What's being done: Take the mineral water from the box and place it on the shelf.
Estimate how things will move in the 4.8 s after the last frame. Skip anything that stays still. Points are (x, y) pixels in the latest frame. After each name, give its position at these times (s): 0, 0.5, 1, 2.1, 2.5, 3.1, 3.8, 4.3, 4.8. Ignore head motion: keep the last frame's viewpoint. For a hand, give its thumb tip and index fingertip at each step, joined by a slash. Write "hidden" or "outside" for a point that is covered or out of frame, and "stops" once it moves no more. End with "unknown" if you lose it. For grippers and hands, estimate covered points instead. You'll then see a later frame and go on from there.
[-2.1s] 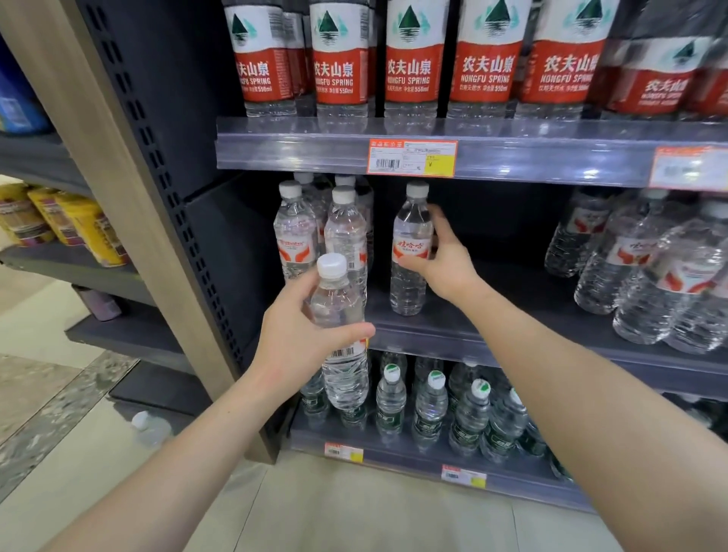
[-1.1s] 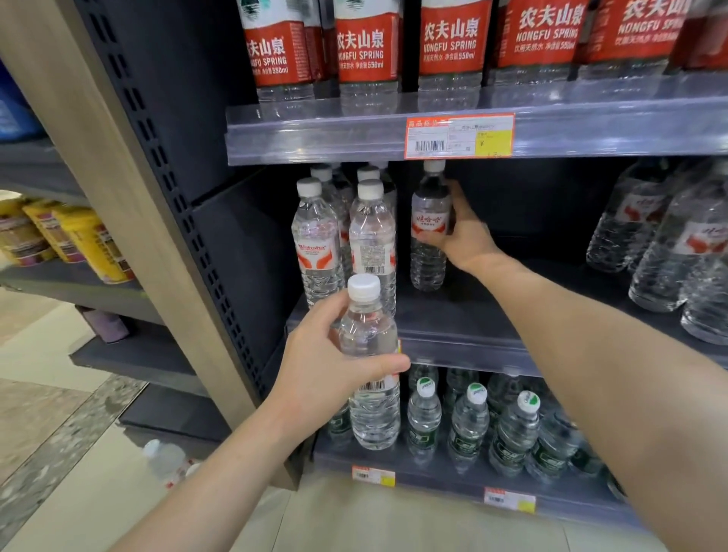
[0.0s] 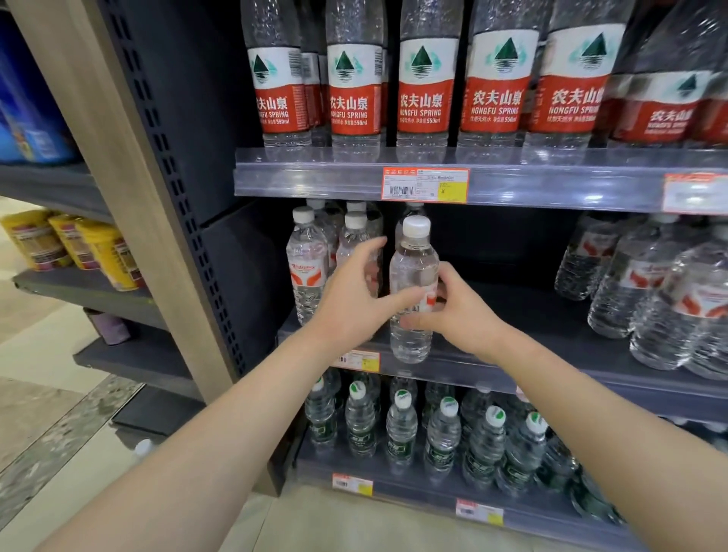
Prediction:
clear water bottle with red-white label: (413, 290) (404, 274) (407, 271) (409, 266) (415, 271) (415, 271) (415, 271) (415, 271) hidden
left hand: (425, 290)/(390, 236) (376, 325)/(376, 289) (366, 340)/(368, 307) (369, 352)/(376, 324) (373, 353)/(377, 325) (444, 361)/(424, 326) (690, 379)/(592, 329) unknown
right hand: (401, 323)/(412, 276) (389, 294)/(414, 259) (399, 292)/(415, 252) (402, 287)/(421, 254) (404, 287)/(442, 246) (492, 348)/(491, 302) outside unknown

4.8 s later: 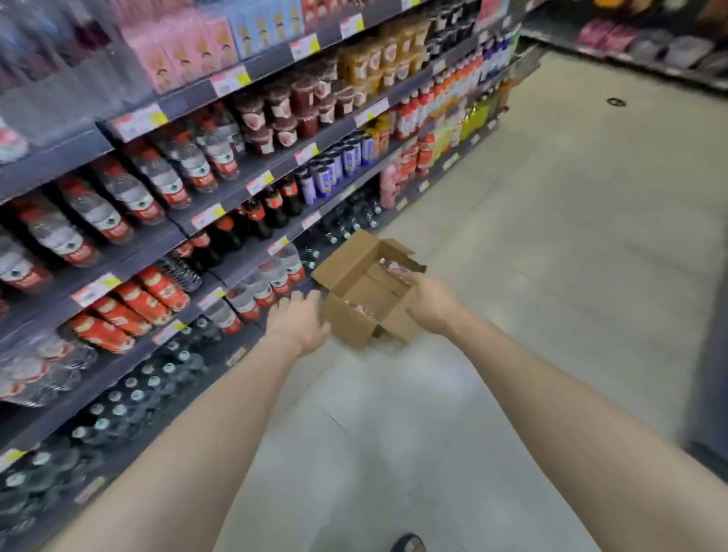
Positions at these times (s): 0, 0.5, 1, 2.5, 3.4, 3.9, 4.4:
clear water bottle with red-white label: (362, 310) (362, 310) (362, 310) (362, 308) (370, 299) (346, 251) (312, 193)
clear water bottle with red-white label: (397, 270) (397, 270) (397, 270) (393, 273) (384, 274) (360, 238) (335, 169)
left hand: (328, 322)/(314, 298) (366, 241)/(357, 234) (359, 227)/(346, 230) (361, 306)/(347, 310) (380, 295)/(366, 300) (357, 252)/(339, 253) (324, 195)/(293, 186)
right hand: (408, 308)/(403, 279) (435, 221)/(428, 212) (404, 200)/(403, 202) (391, 278)/(393, 268) (383, 280)/(376, 268) (360, 245)/(353, 229) (335, 183)/(323, 156)

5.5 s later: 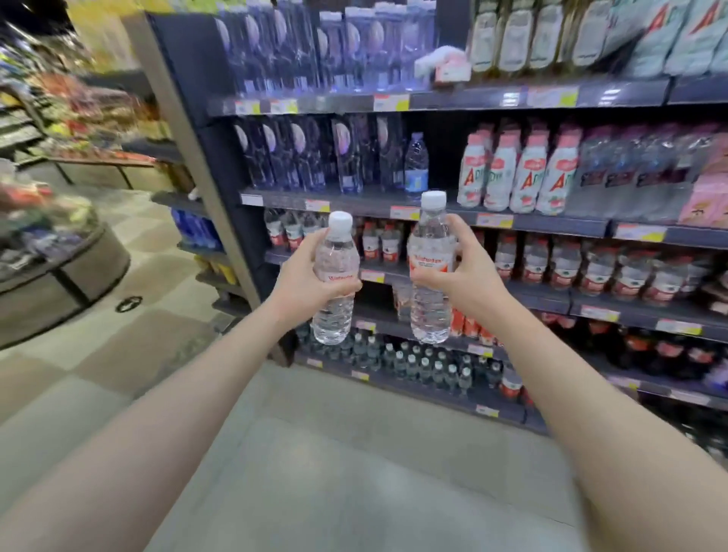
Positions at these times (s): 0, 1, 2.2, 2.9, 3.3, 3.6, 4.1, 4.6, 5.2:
clear water bottle with red-white label: (336, 279) (260, 243) (304, 301) (321, 289) stops
clear water bottle with red-white label: (431, 269) (291, 239) (320, 302) (330, 299) (330, 299) (329, 299) (328, 299) (327, 298) (332, 291)
left hand: (364, 282)/(337, 234) (271, 246)/(265, 226) (311, 304)/(306, 285) (326, 292)/(322, 275) (325, 290)/(320, 274) (325, 289)/(320, 273) (323, 290)/(313, 277) stops
right hand: (414, 268)/(448, 210) (284, 244)/(301, 220) (319, 304)/(324, 287) (329, 301)/(335, 286) (330, 301)/(336, 285) (330, 301)/(334, 286) (328, 301)/(332, 286) (328, 299)/(333, 285) (331, 294)/(338, 277)

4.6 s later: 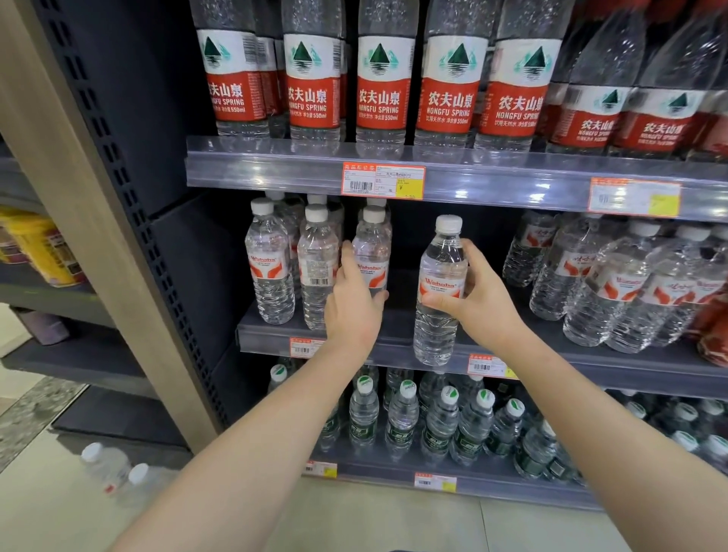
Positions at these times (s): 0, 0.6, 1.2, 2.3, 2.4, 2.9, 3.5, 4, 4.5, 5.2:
clear water bottle with red-white label: (439, 291) (431, 272) (425, 272) (419, 254) (418, 251) stops
left hand: (379, 288)/(342, 242) (371, 292)/(334, 241) (369, 316)/(347, 287) (377, 330)/(367, 289) (379, 330)/(368, 291) (389, 334)/(379, 296) (373, 341)/(365, 302) (380, 330)/(370, 299) (351, 343)/(341, 314) outside/(298, 13)
right hand: (426, 299)/(438, 251) (416, 286)/(435, 233) (411, 279)/(435, 231) (411, 272)/(432, 219) (412, 268)/(436, 217) (414, 264)/(432, 215) (417, 259)/(438, 213) (438, 286)/(451, 238) (436, 311)/(433, 294) outside/(727, 35)

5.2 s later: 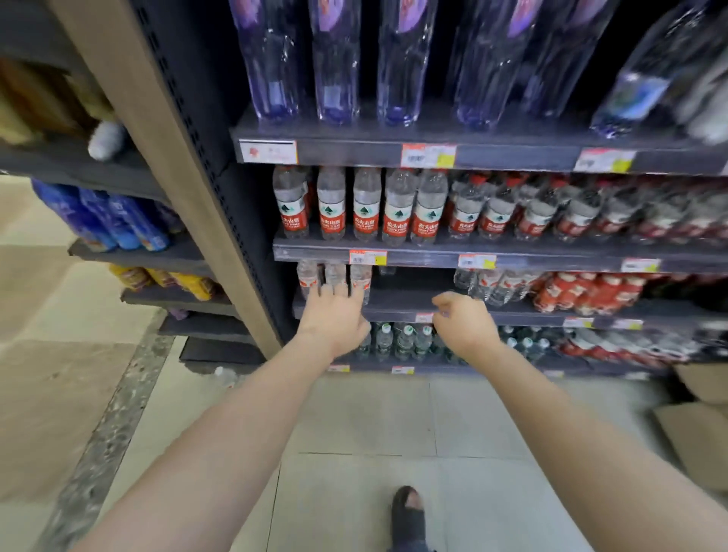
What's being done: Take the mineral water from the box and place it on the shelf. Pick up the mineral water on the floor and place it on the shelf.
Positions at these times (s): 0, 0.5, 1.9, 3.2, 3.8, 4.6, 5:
clear water bottle with red-white label: (226, 377) (226, 377) (226, 377) (226, 377) (231, 379) (193, 368) (133, 328)
clear water bottle with red-white label: (252, 382) (252, 382) (252, 382) (252, 382) (252, 385) (213, 371) (139, 320)
left hand: (358, 316)/(350, 296) (624, 201)/(587, 158) outside (215, 393)/(212, 372) (227, 390)/(232, 373) (197, 379)/(199, 360) (141, 344)/(148, 314)
right hand: (442, 313)/(435, 299) outside (118, 375)/(137, 357) (260, 397)/(266, 366) (249, 399)/(258, 380) (207, 383)/(228, 365) (143, 333)/(176, 309)

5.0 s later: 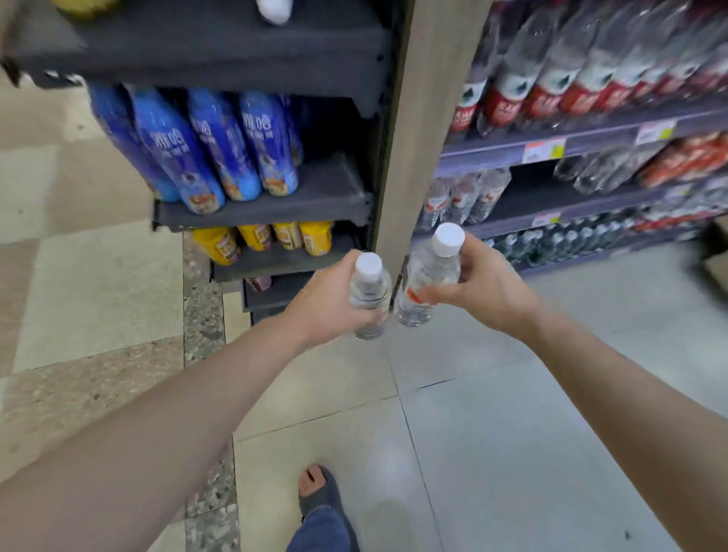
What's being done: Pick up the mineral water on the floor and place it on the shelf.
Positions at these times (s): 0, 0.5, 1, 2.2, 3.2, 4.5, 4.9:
clear water bottle with red-white label: (369, 296) outside hidden outside (559, 243) (525, 228) (523, 228)
clear water bottle with red-white label: (428, 277) hidden hidden outside (580, 221) (517, 175) (514, 173)
left hand: (385, 313)/(371, 274) outside unknown

